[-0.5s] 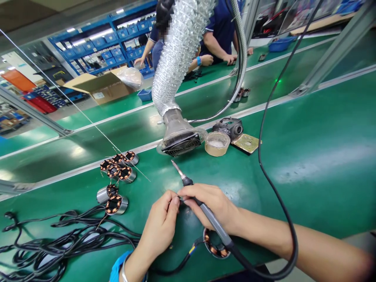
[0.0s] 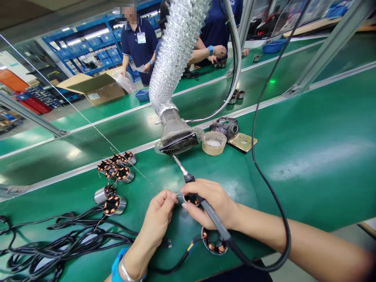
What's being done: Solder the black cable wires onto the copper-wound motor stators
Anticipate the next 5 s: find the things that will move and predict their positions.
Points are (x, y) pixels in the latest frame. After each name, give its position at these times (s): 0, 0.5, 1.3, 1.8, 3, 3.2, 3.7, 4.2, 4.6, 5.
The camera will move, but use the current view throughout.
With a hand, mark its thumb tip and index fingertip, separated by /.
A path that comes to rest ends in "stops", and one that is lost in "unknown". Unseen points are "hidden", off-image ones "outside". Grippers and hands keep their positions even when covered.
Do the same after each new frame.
soldering iron: (207, 207) (205, 205) (205, 208) (226, 212) (243, 221) (245, 223) (248, 219) (255, 217) (273, 175) (235, 207)
black cable: (76, 220) (75, 219) (75, 221) (75, 222) (79, 218) (79, 218) (80, 217) (79, 218) (73, 221) (69, 225)
right hand: (187, 204)/(183, 195) (189, 207)/(182, 196) (187, 197)/(178, 192) (200, 196)/(189, 182) (215, 213)/(203, 206) (216, 215)/(204, 208) (219, 210)/(206, 202) (225, 208)/(213, 201) (238, 158)/(236, 146) (215, 193)/(209, 191)

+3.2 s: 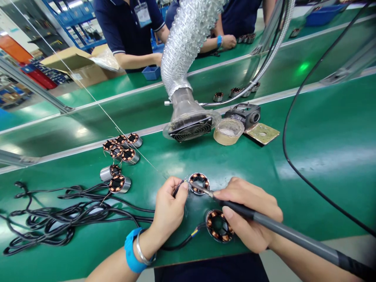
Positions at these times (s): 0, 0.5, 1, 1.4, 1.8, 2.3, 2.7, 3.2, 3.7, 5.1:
soldering iron: (264, 220) (270, 217) (280, 215) (299, 171) (248, 200) (213, 191) (212, 191) (209, 189) (203, 184) hidden
copper-wound stator: (199, 184) (199, 184) (199, 184) (199, 184) (199, 184) (195, 184) (192, 185) (191, 186) (187, 190) hidden
black cable: (85, 193) (86, 193) (84, 194) (77, 197) (71, 201) (75, 197) (73, 198) (61, 204) (65, 205) (75, 211)
black cable: (75, 211) (75, 211) (75, 211) (75, 211) (75, 211) (75, 211) (75, 211) (75, 211) (75, 211) (74, 223)
left hand: (186, 182)/(184, 191) (187, 182)/(184, 190) (186, 182)/(183, 190) (187, 180)/(182, 190) (179, 178)/(178, 189) (182, 184)/(181, 190) (184, 181)/(187, 190) (184, 186)/(192, 190) (182, 189)/(185, 193) (43, 249)/(56, 233)
right hand: (228, 206)/(216, 198) (233, 202)/(220, 193) (240, 201)/(228, 193) (257, 149)/(257, 136) (226, 183)/(221, 181) (195, 184)/(191, 181) (193, 185)/(189, 181) (194, 186)/(186, 180) (191, 185)/(183, 179) unknown

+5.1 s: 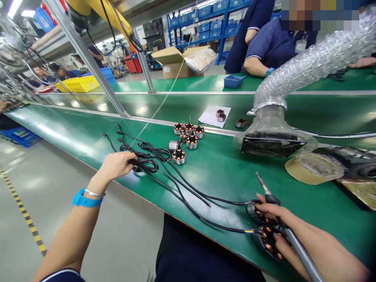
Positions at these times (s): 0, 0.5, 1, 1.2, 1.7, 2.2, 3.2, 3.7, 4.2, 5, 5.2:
soldering iron: hidden (281, 229) (278, 203) (237, 133) hidden hidden hidden hidden (263, 209) (259, 216) (258, 213)
copper-wound stator: hidden (260, 213) (244, 181) (216, 128) (216, 83) (223, 96) (208, 99) stops
copper-wound stator: hidden (272, 245) (256, 213) (216, 142) (214, 93) (220, 104) (201, 102) stops
copper-wound stator: (179, 157) (179, 157) (179, 157) (179, 157) (179, 157) (179, 157) (179, 157) (179, 157) (179, 157) (180, 159) (197, 171)
copper-wound stator: (175, 146) (175, 146) (175, 146) (175, 146) (175, 146) (175, 146) (175, 146) (175, 146) (172, 147) (170, 151) (186, 160)
black cable: (154, 154) (156, 154) (135, 127) (124, 96) (154, 64) (173, 99) (159, 99) stops
black cable: (146, 161) (152, 157) (135, 132) (124, 101) (153, 68) (172, 101) (159, 100) stops
left hand: (133, 163)/(137, 160) (139, 147)/(147, 142) (120, 129)/(120, 119) (115, 110)/(108, 102) (144, 76)/(141, 72) (162, 103)/(161, 97) (235, 202)/(233, 194) (236, 212)/(232, 194) (180, 147)/(171, 144) (171, 159)/(170, 148) (193, 173)/(185, 157)

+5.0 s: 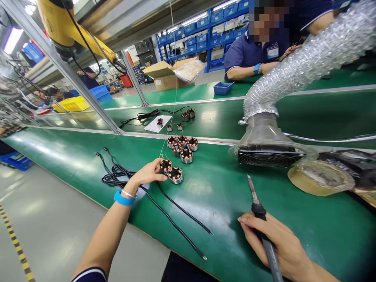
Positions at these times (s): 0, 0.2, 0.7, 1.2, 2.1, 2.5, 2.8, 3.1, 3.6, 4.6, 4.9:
soldering iron: (267, 241) (265, 238) (257, 231) (254, 236) (264, 232) (270, 241) (267, 240) (269, 235) (289, 238) (270, 229) (264, 224)
copper-wound stator: (176, 175) (194, 187) (227, 213) (237, 226) (247, 221) (250, 224) (249, 224) (252, 221) (256, 221) hidden hidden
copper-wound stator: (165, 166) (183, 175) (227, 184) stops
black cable: (122, 174) (122, 174) (122, 174) (122, 174) (122, 174) (122, 174) (122, 174) (126, 176) (131, 178) (134, 175) (134, 173)
left hand: (166, 176)/(165, 163) (190, 190)/(181, 172) (214, 199)/(209, 203) (229, 208)/(215, 213) (239, 239)/(223, 221) (224, 225)/(220, 226) (237, 224)/(234, 229) (193, 243)/(193, 219) (225, 221)/(217, 213) (232, 207)/(226, 219) (231, 199)/(227, 209)
right hand: (249, 226)/(244, 221) (247, 220)/(243, 214) (242, 229)/(234, 208) (241, 236)/(239, 217) (238, 226)/(247, 207) (242, 228)/(250, 208) (244, 230)/(246, 210) (250, 227)/(248, 209) (258, 225)/(259, 207) (248, 212)/(248, 203) (248, 208)/(245, 201)

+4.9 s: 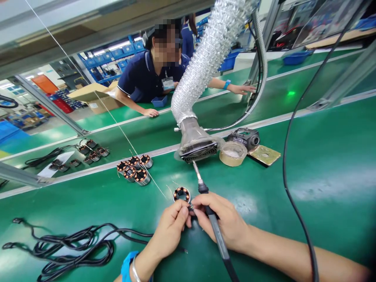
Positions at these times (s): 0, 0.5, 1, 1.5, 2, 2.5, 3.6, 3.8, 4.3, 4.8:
soldering iron: (213, 219) (214, 221) (213, 217) (209, 236) (214, 220) (242, 219) (250, 224) (250, 234) (250, 228) (253, 227)
left hand: (189, 207)/(191, 217) (186, 208)/(188, 218) (179, 194)/(177, 203) (194, 220)/(199, 229) (191, 213)/(189, 222) (184, 205)/(182, 217) stops
right hand: (200, 210)/(194, 206) (198, 214)/(193, 206) (210, 222)/(198, 209) (193, 228)/(186, 228) (199, 212)/(192, 211) (220, 207)/(208, 191) (221, 219)/(209, 213) (224, 224)/(210, 218) (223, 222)/(211, 216) (226, 220)/(212, 212)

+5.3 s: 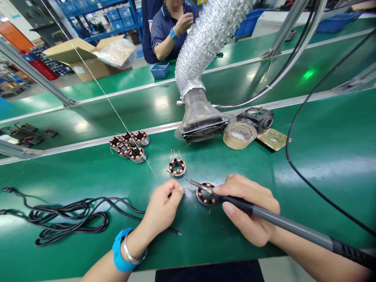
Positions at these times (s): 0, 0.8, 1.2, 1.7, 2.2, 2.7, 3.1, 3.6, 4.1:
soldering iron: (263, 214) (218, 211) (216, 215) (217, 205) (223, 206) (276, 197) (272, 199) (275, 211) (281, 226)
black cable: (66, 214) (62, 217) (63, 218) (60, 221) (59, 219) (61, 220) (64, 219) stops
left hand: (182, 186)/(178, 197) (187, 195)/(184, 202) (189, 193)/(182, 203) (188, 188)/(178, 198) (187, 185)/(180, 196) (186, 188)/(180, 200) stops
right hand: (228, 203)/(217, 193) (199, 197)/(189, 195) (197, 200)/(185, 195) (199, 198)/(192, 188) (205, 195)/(197, 185) (238, 193)/(227, 184) (235, 194)/(226, 187) (234, 205)/(224, 196) (241, 213)/(227, 204)

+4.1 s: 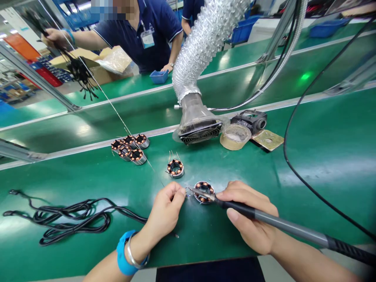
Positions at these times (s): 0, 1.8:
black cable: (70, 215) (49, 234)

